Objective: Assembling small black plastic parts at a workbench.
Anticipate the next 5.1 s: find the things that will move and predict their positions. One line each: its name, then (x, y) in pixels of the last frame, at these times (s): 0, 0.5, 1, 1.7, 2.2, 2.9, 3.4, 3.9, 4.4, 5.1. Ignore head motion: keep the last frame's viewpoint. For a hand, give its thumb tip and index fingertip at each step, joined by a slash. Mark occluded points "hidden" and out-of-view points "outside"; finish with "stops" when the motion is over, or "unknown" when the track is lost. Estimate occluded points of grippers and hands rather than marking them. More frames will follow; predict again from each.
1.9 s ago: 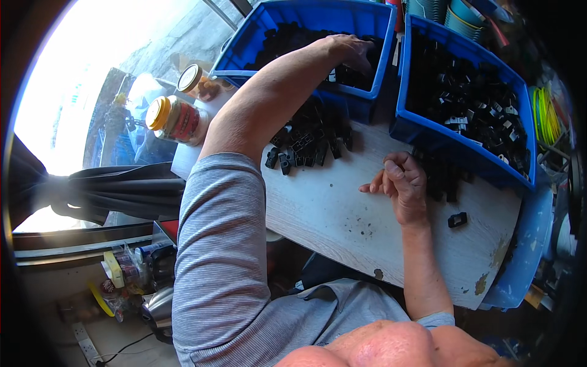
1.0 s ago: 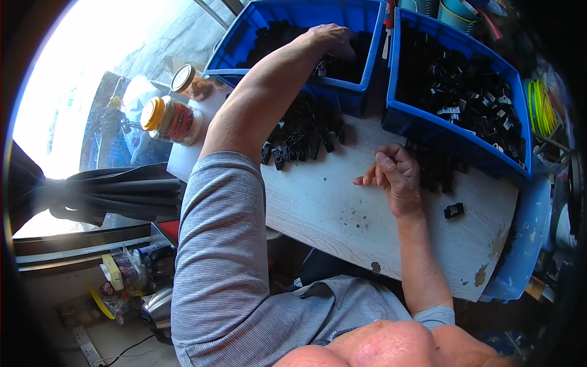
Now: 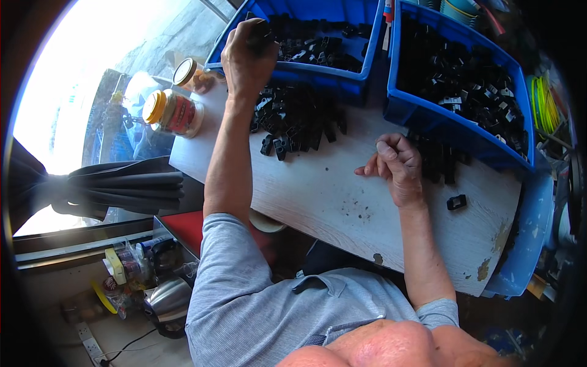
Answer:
handful of black plastic parts: (260, 35) (264, 76) hidden hidden hidden hidden hidden hidden hidden hidden
handful of black plastic parts: hidden hidden hidden hidden hidden hidden (293, 11) (254, 87) hidden hidden
left hand: (277, 42)/(264, 23) (273, 80)/(263, 58) (296, 100)/(277, 57) (280, 46)/(259, 37) (290, 60)/(294, 44) (310, 47)/(324, 29) (302, 25)/(300, 13) (263, 84)/(249, 71) (293, 77)/(274, 60) (364, 67)/(361, 30)

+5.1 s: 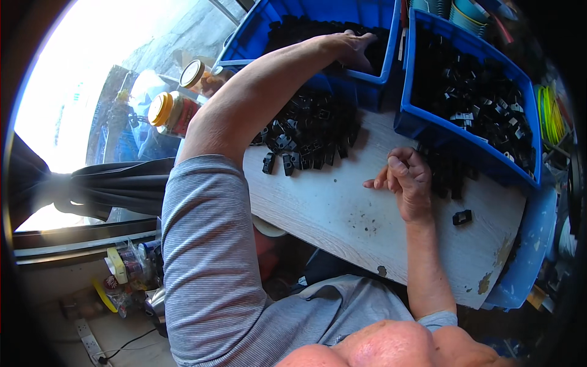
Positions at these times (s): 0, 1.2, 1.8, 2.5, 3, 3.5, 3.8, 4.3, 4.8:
handful of black plastic parts: hidden hidden (359, 52) (277, 38) (280, 92) hidden hidden hidden hidden
left hand: (374, 75)/(371, 37) (369, 63)/(373, 51) (367, 59)/(366, 49) (298, 43)/(288, 28) (300, 96)/(289, 82) (288, 20)/(268, 6) (298, 32)/(275, 15) (323, 35)/(313, 19) (354, 41)/(335, 32)

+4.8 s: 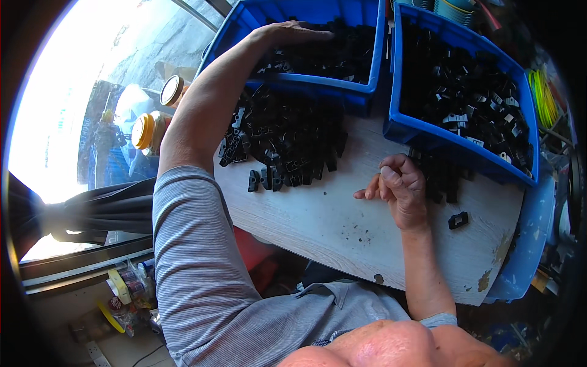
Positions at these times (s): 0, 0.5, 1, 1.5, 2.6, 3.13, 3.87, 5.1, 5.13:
handful of black plastic parts: hidden hidden hidden (324, 53) hidden (269, 108) hidden hidden hidden
left hand: (332, 41)/(312, 32) (334, 55)/(322, 24) (340, 61)/(336, 30) (337, 61)/(345, 39) (316, 19)/(307, 11) (283, 102)/(271, 91) (325, 47)/(308, 20) (368, 76)/(361, 50) (366, 75)/(359, 48)

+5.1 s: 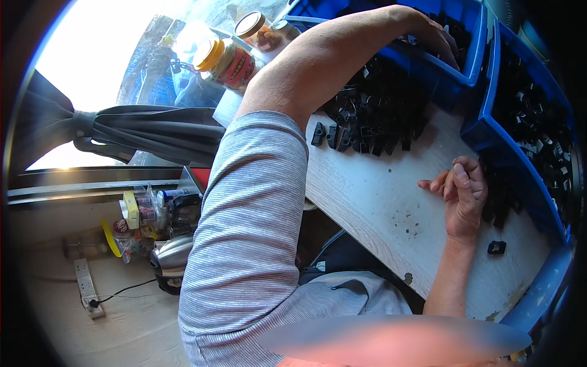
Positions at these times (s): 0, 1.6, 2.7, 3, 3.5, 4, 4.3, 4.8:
small black plastic part: hidden hidden hidden (360, 57) (429, 159) (427, 158) (437, 161) (446, 169)
left hand: (456, 77)/(453, 51) (446, 67)/(454, 58) (370, 63)/(363, 46) (372, 64)/(365, 48) (427, 178)/(427, 158) (426, 172)/(436, 148) (428, 165)/(439, 148) (435, 169)/(445, 157)
right hand: (457, 168)/(450, 162) (455, 166)/(449, 162) (457, 167)/(450, 161) (455, 166)/(449, 162) (435, 177)/(441, 152) (429, 174)/(433, 159) (447, 163)/(448, 155) (489, 218)/(491, 215)

